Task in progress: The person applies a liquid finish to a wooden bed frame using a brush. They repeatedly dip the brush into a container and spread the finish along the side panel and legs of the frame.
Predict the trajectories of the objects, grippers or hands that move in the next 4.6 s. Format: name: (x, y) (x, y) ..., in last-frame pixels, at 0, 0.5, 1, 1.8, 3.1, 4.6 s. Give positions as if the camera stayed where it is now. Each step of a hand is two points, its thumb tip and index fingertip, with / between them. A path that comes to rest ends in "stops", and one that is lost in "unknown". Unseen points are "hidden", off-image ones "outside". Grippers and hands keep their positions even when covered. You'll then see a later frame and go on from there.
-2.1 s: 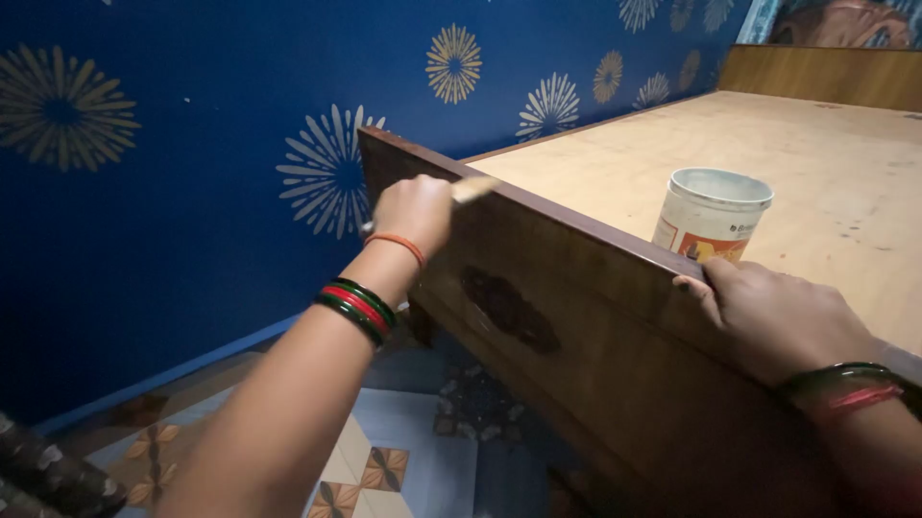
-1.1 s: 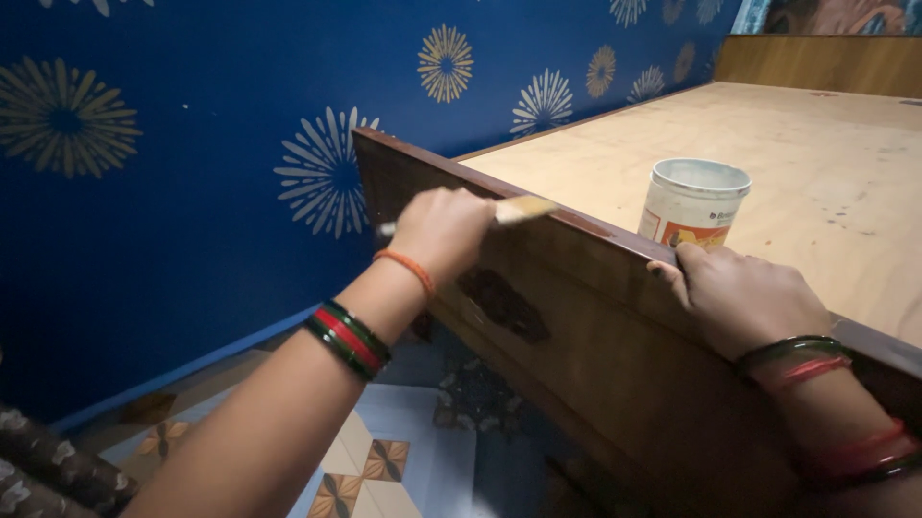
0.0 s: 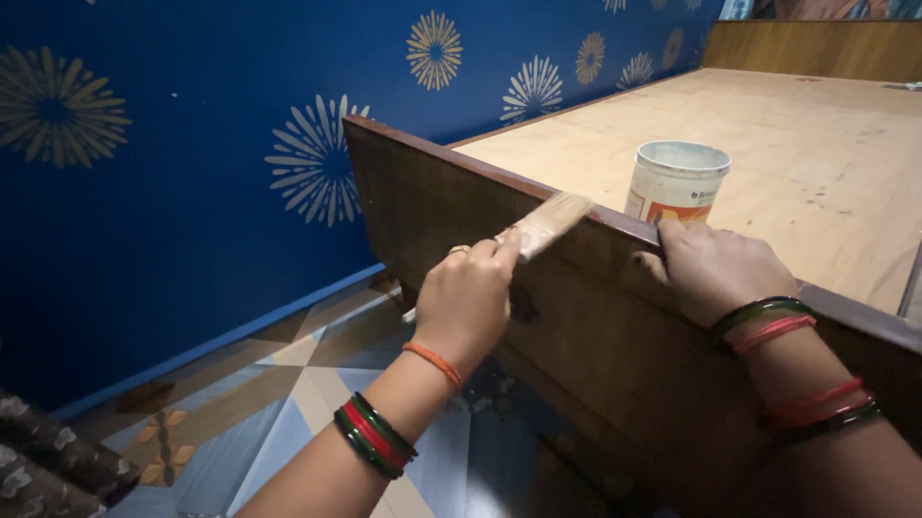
wooden-handled paintbrush: (513, 248) (473, 253) (640, 324) (495, 261) (618, 331) (554, 289)
left hand: (495, 277)/(514, 238) (474, 267)/(468, 250) (643, 353)/(629, 344) (499, 272)/(493, 266) (615, 351)/(619, 335) (551, 300)/(560, 277)
right hand: (641, 257)/(676, 253) (712, 241)/(714, 245) (719, 235)/(720, 249) (731, 228)/(734, 246) (733, 229)/(735, 245) (743, 233)/(741, 249)

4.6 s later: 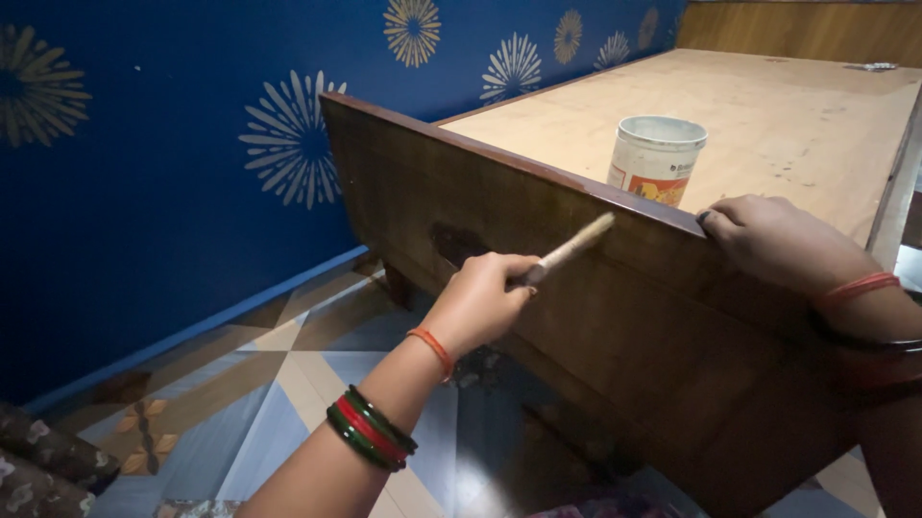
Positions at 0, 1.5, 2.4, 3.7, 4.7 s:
wooden-handled paintbrush: (533, 273) (666, 148) (697, 124) (890, 162) outside
left hand: (530, 284)/(539, 261) (566, 224)/(592, 211) (533, 240)/(551, 189) (527, 239)/(543, 186) (525, 239)/(543, 185)
right hand: (712, 216)/(711, 231) (628, 182)/(637, 174) (661, 138)/(666, 148) (852, 145)/(882, 163) (907, 161)/outside

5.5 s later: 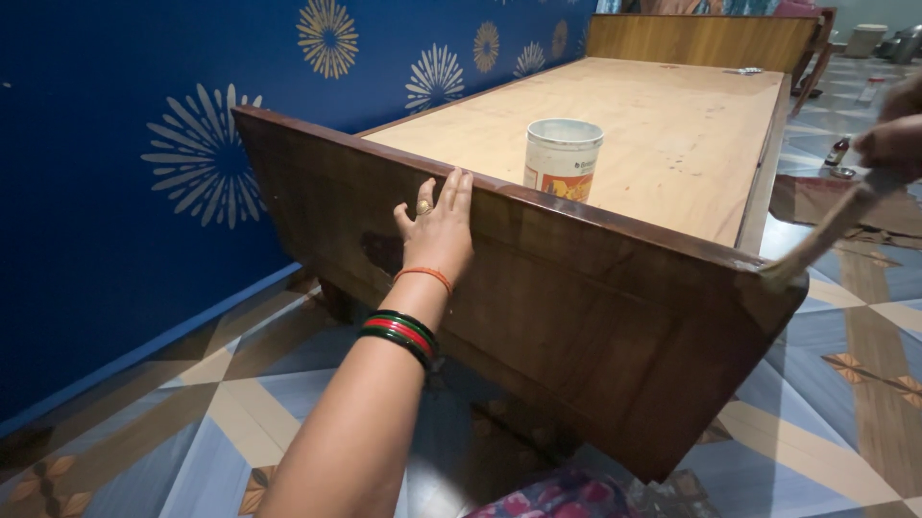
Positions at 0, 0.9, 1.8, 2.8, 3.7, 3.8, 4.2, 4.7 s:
wooden-handled paintbrush: (874, 184) hidden (906, 366) (842, 449) (798, 402) (843, 412) (830, 393) (839, 393)
left hand: (451, 227)/(464, 172) (581, 281)/(619, 211) (575, 281)/(609, 211) stops

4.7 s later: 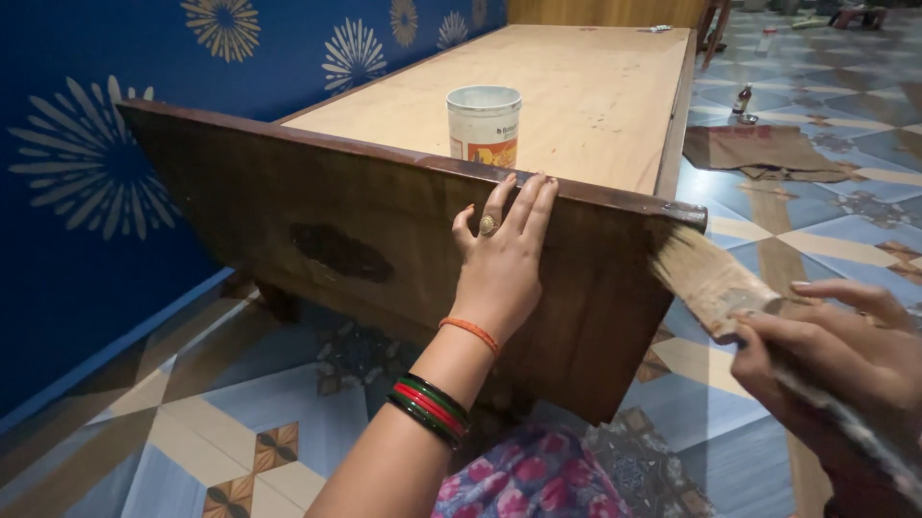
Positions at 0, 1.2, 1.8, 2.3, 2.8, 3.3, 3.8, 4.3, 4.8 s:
wooden-handled paintbrush: (761, 334) (500, 363) (416, 282) (614, 344) (369, 232) (555, 289) (353, 263) (492, 324) (416, 307)
left hand: (518, 254)/(548, 180) (467, 338)/(503, 334) (428, 287)/(424, 289) (609, 364)/(597, 365) (386, 239)/(388, 238) (542, 312)/(538, 303) (371, 275)/(365, 264) (487, 344)/(485, 331) (421, 321)/(429, 305)
right hand: (730, 336)/(740, 322) (518, 396)/(487, 370) (641, 203)/(655, 203) (646, 190)/(656, 214) (650, 195)/(655, 217) (649, 192)/(657, 213) (586, 188)/(591, 192) (584, 178)/(594, 184) (583, 180)/(594, 189)

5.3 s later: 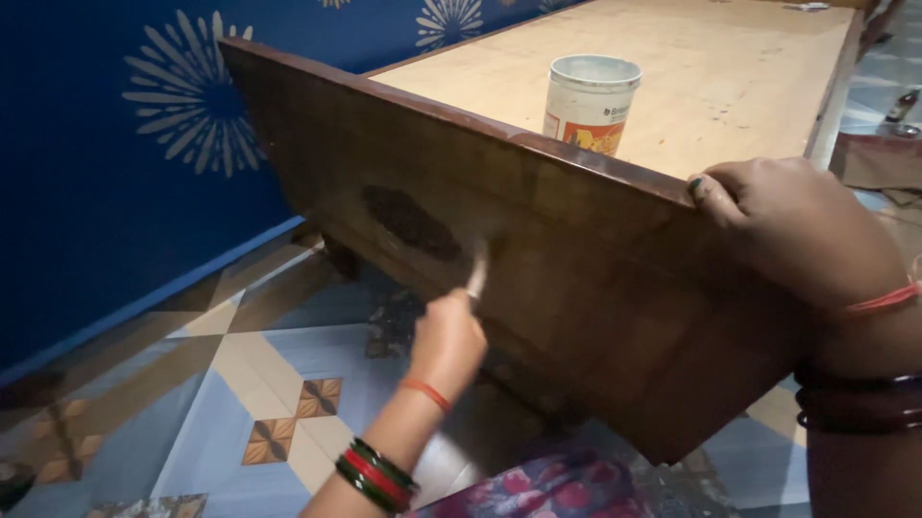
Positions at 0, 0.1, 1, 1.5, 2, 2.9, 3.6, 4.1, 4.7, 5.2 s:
wooden-handled paintbrush: (471, 298) (505, 327) (420, 289) (486, 329) (413, 273) (449, 304) (564, 354) (604, 393) (588, 384) (557, 400)
left hand: (469, 315)/(467, 308) (497, 342)/(496, 338) (431, 308)/(424, 287) (486, 344)/(484, 325) (428, 289)/(426, 284) (455, 320)/(459, 308) (565, 381)/(563, 343) (604, 418)/(602, 374) (589, 412)/(587, 367) (557, 423)/(559, 386)
right hand: (703, 186)/(710, 198) (704, 185)/(709, 201) (659, 212)/(723, 209) (654, 207)/(716, 204) (642, 209)/(700, 209) (647, 209)/(704, 212) (645, 203)/(699, 208) (659, 187)/(693, 198) stops

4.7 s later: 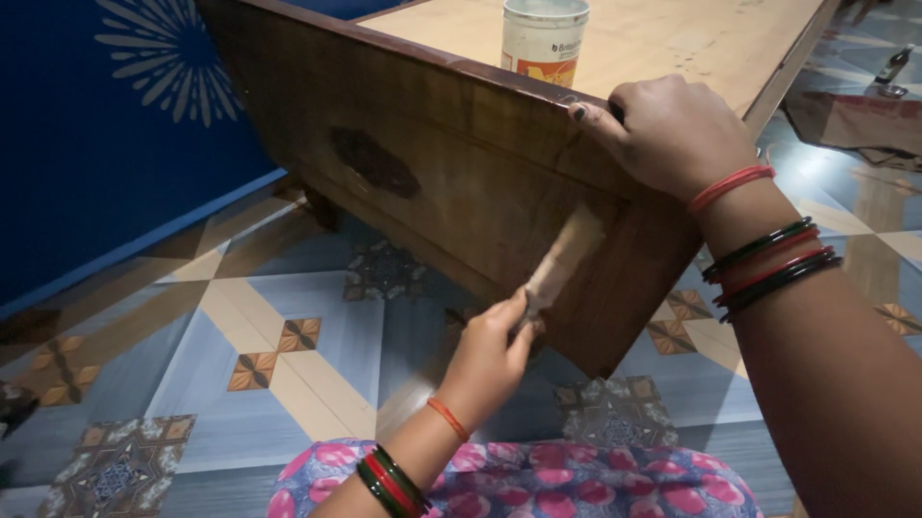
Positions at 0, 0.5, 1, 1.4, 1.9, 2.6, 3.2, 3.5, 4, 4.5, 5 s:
wooden-handled paintbrush: (529, 304) (504, 321) (501, 343) (472, 339) (455, 321) (419, 310) (513, 364) (422, 310) (465, 298) (407, 277) (425, 290)
left hand: (528, 327)/(529, 289) (503, 341)/(506, 310) (493, 362)/(502, 337) (466, 353)/(472, 341) (451, 343)/(459, 325) (415, 324)/(421, 303) (492, 386)/(510, 358) (419, 319)/(424, 309) (464, 314)/(465, 299) (408, 291)/(408, 268) (417, 304)/(419, 287)
right hand: (581, 109)/(621, 129) (579, 107)/(626, 128) (607, 215)/(643, 130) (603, 292)/(620, 225) (588, 356)/(607, 295) (589, 358)/(603, 295) (567, 359)/(581, 298) (570, 362)/(575, 297) (565, 351)/(573, 289) (552, 341)/(550, 277) (554, 337)/(545, 281)

